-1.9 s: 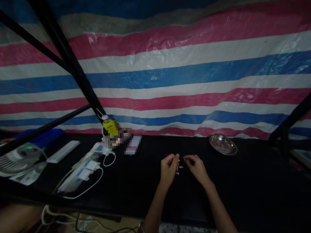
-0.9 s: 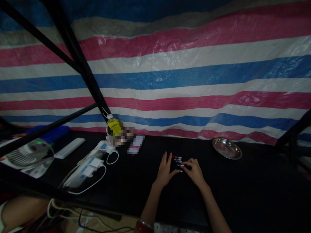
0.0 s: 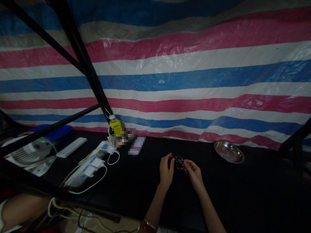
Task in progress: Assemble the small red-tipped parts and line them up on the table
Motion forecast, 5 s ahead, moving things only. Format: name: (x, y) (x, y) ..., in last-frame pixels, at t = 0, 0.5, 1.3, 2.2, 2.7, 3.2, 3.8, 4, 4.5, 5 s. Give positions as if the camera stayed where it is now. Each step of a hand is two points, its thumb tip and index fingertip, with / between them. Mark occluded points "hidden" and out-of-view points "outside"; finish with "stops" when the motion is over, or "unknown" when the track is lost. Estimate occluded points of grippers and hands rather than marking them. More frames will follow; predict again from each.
black pen cap: hidden (185, 165) (192, 164) (189, 164) hidden hidden hidden hidden hidden hidden
left hand: (172, 160)/(172, 154) (180, 156)/(177, 151) (172, 161)/(170, 160) (173, 165)/(172, 161) (174, 169)/(172, 161) (175, 168)/(172, 163) (170, 163)/(167, 159) (169, 161)/(165, 157) (166, 159)/(167, 157) (165, 159)/(164, 157)
right hand: (184, 162)/(183, 161) (186, 164)/(183, 165) (193, 163)/(192, 161) (190, 165)/(188, 164) (191, 164)/(190, 162) (182, 162)/(181, 160) (179, 160)/(179, 160) (180, 157)/(179, 158) (180, 161)/(179, 162) (177, 165)/(176, 164)

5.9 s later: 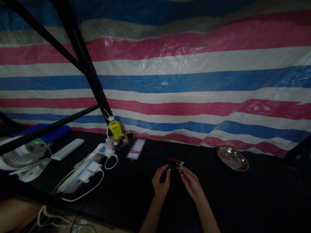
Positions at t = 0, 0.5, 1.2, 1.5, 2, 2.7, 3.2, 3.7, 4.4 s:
dark blue pen: (177, 164) (177, 164) (177, 164) (177, 164) (177, 164) (177, 164) (182, 166) (186, 165) (186, 161)
black pen cap: (182, 169) (190, 167) (191, 169) hidden hidden hidden hidden hidden hidden
left hand: (168, 171)/(168, 167) (168, 166)/(167, 163) (170, 165)/(172, 162) (170, 165)/(172, 163) (169, 164)/(168, 158) (167, 164)/(168, 157) (166, 164)/(167, 158) (171, 165)/(171, 160) (171, 168)/(166, 157)
right hand: (183, 170)/(181, 166) (193, 166)/(194, 163) (193, 169)/(193, 168) (194, 169)/(192, 167) (187, 166)/(186, 164) (183, 165)/(181, 164) (192, 168)/(191, 165) (190, 168)/(190, 166) (189, 166)/(187, 165)

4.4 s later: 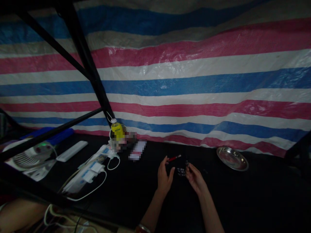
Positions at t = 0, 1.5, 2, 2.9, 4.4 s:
dark blue pen: (186, 161) (174, 161) (176, 165) stops
dark blue pen cap: (187, 166) (195, 170) (196, 169) hidden hidden
left hand: (172, 167)/(166, 157) (169, 162)/(169, 159) (170, 163)/(172, 161) (172, 163)/(173, 162) (173, 165)/(175, 163)
right hand: (189, 165)/(187, 165) (197, 165)/(197, 161) (198, 168)/(196, 167) (191, 170)/(192, 165) (187, 172)/(189, 165)

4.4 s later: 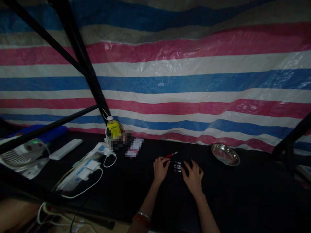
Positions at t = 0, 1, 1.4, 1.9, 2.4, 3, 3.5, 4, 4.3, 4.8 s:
red pen: (171, 155) (171, 155) (171, 155) (171, 155) (171, 155) (171, 155) (170, 155) (170, 148) (173, 159) (172, 162)
left hand: (169, 161)/(171, 160) (169, 161)/(171, 159) (172, 164)/(169, 157) (168, 159)/(165, 153) (170, 159)/(167, 153) (165, 159)/(163, 154) (162, 159)/(160, 155) (159, 158)/(155, 153) (165, 160)/(160, 153) (171, 162)/(170, 159)
right hand: (183, 168)/(185, 162) (186, 168)/(185, 164) (191, 167)/(189, 164) (187, 164)/(184, 157) (184, 164)/(183, 157) (177, 154)/(174, 152) (174, 155)/(173, 155) (174, 153)/(172, 153) (176, 163)/(173, 164) (178, 161)/(179, 166)

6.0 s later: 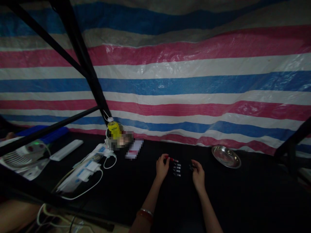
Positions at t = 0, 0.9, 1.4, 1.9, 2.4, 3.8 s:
left hand: (169, 158)/(169, 155) (168, 159)/(169, 155) (177, 167)/(174, 156) (180, 167)/(174, 157) (178, 164)/(174, 155) (165, 156)/(167, 157)
right hand: (194, 168)/(192, 161) (190, 167)/(189, 165) (186, 167)/(191, 160) (187, 162)/(189, 157) (187, 161)/(187, 157) (157, 180)/(153, 176)

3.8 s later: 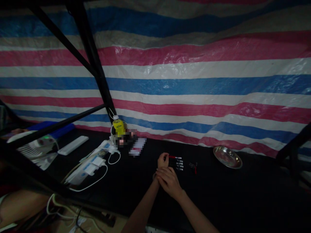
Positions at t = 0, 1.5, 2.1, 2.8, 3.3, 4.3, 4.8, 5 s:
black pen: (178, 169) hidden hidden (183, 169) (182, 167) (175, 168) (172, 166) (172, 166)
black pen cap: hidden (194, 168) (196, 166) (190, 167) (186, 164) (182, 168) (179, 165) (179, 164)
left hand: (168, 155)/(169, 155) (189, 166)/(191, 165) (189, 166)/(189, 167) (185, 168)/(187, 170) (185, 169)/(187, 173) (167, 166)/(167, 166) (165, 164)/(164, 165) (165, 164)/(164, 164)
right hand: (160, 176)/(156, 173) (194, 170)/(194, 170) (197, 168)/(197, 168) (191, 169)/(190, 167) (188, 168)/(187, 163) (185, 169)/(183, 167) (181, 166)/(180, 162) (181, 165)/(180, 160)

